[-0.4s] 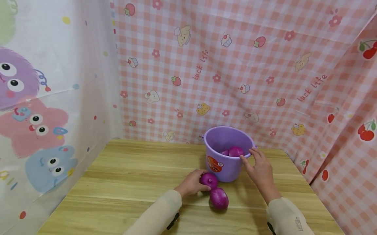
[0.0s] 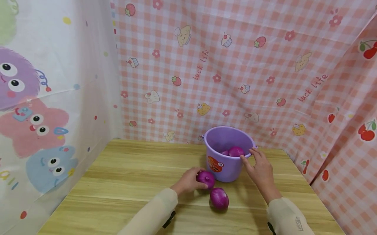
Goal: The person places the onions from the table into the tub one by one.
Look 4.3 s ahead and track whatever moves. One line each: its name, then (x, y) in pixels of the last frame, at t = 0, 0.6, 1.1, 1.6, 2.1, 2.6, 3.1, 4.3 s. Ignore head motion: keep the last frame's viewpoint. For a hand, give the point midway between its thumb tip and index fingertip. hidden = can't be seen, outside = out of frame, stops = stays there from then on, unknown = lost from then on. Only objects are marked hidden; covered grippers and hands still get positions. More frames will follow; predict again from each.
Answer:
purple onion: (206, 180) (201, 171) (197, 160) (196, 146) (198, 140) (204, 136) (214, 135) (219, 148)
left hand: (205, 176) (201, 167) (197, 155) (196, 144) (198, 137) (202, 132) (213, 132) (214, 132)

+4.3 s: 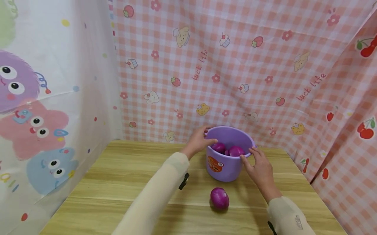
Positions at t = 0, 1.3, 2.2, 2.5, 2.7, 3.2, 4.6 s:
left hand: (213, 132) (198, 153) (210, 175) (214, 182) (216, 186) (218, 190) (216, 186)

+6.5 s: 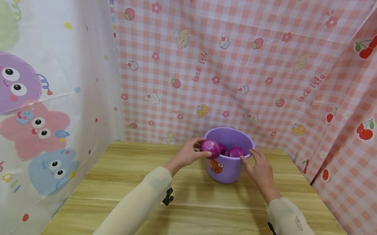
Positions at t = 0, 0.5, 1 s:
purple onion: (210, 149) (217, 140) (223, 142)
left hand: (207, 144) (214, 135) (222, 134)

